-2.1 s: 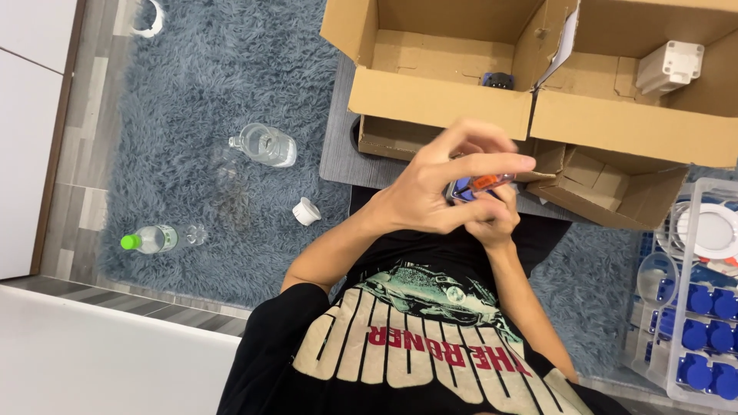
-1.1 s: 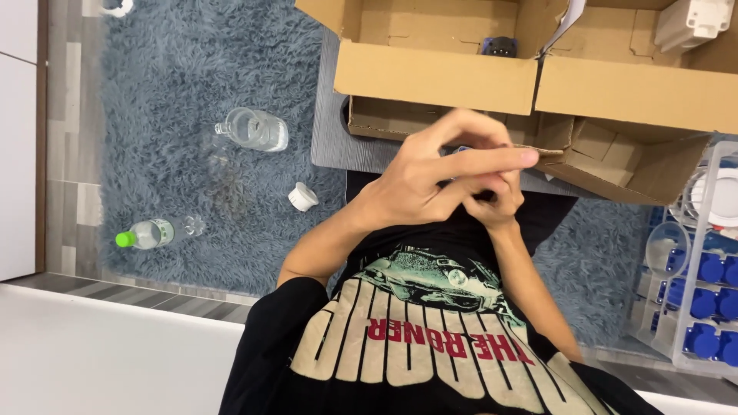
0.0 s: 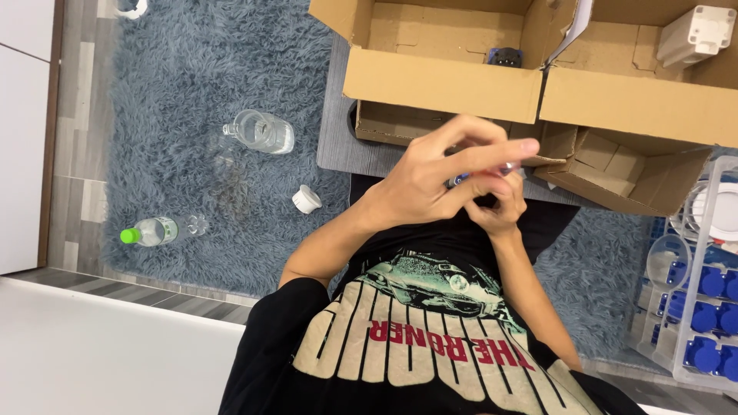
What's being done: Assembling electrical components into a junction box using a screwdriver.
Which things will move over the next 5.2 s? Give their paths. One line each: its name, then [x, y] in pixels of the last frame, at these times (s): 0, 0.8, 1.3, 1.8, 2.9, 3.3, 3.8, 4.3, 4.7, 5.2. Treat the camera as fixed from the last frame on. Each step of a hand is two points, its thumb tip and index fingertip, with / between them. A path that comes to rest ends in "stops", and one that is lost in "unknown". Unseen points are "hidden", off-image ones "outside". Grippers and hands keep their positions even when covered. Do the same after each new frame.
orange-handled screwdriver: [496, 172] [497, 158] [372, 113] [403, 115] [380, 165] [380, 165] [382, 165] [354, 166] [338, 156] [366, 142]
junction box with blue socket cap: [459, 180] [469, 175] [475, 172] stops
left hand: [503, 177]/[524, 149] [486, 164]/[517, 132] [395, 117]/[343, 95] [422, 116]/[390, 94] [392, 173]/[316, 134] [394, 172]/[320, 131] [397, 174]/[326, 133] [377, 176]/[286, 137] [365, 165]/[269, 129] [395, 157]/[319, 106]
right hand: [468, 179]/[483, 175] [467, 184]/[487, 188] [458, 185]/[481, 181] [460, 181]/[481, 175] [496, 197]/[510, 170] [498, 187]/[505, 180] [498, 186]/[504, 180] [471, 182]/[492, 165] [456, 177]/[459, 178] [459, 176]/[463, 183]

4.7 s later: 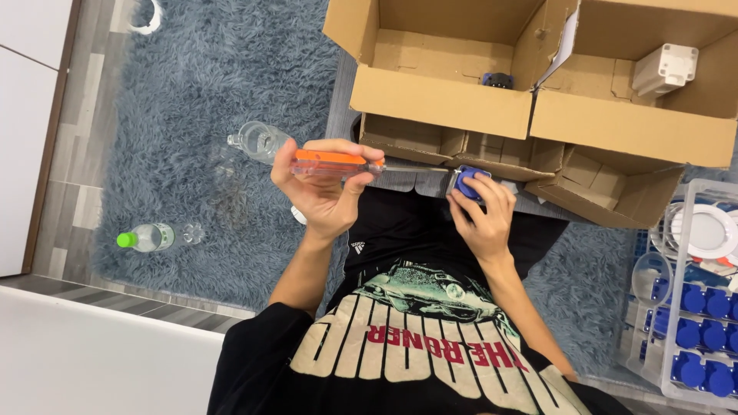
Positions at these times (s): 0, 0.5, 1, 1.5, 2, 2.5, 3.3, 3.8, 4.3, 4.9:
orange-handled screwdriver: [346, 164] [372, 152] [396, 150] [437, 145] [500, 159] [517, 169] [500, 160] [488, 159] [465, 169] [472, 168]
left hand: [370, 174]/[286, 136] [397, 168]/[332, 117] [415, 164]/[374, 121] [458, 164]/[441, 117] [520, 170]/[532, 147] [524, 164]/[545, 139] [514, 178]/[521, 132] [490, 155]/[516, 126] [460, 160]/[491, 136] [487, 178]/[495, 139]
right hand: [451, 193]/[454, 193] [453, 192]/[457, 199] [461, 204]/[472, 214] [461, 207]/[472, 214] [463, 209]/[473, 218] [463, 208]/[468, 215] [461, 207]/[466, 212] stops

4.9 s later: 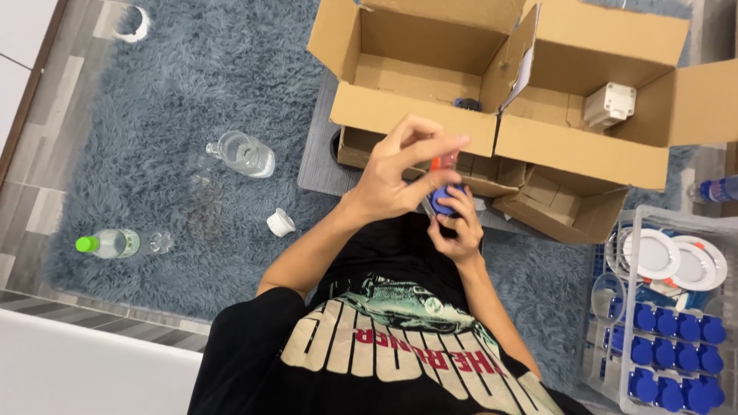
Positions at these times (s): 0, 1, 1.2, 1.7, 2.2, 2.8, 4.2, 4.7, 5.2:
orange-handled screwdriver: [443, 165] [440, 160] [443, 162] [454, 163] [449, 165] [455, 174] [439, 270] [428, 261] [428, 261]
left hand: [456, 175]/[463, 138] [445, 159]/[466, 127] [461, 176]/[466, 133] [461, 172]/[474, 136] [446, 161]/[465, 140] [457, 181]/[459, 152] [446, 277]/[463, 265] unknown

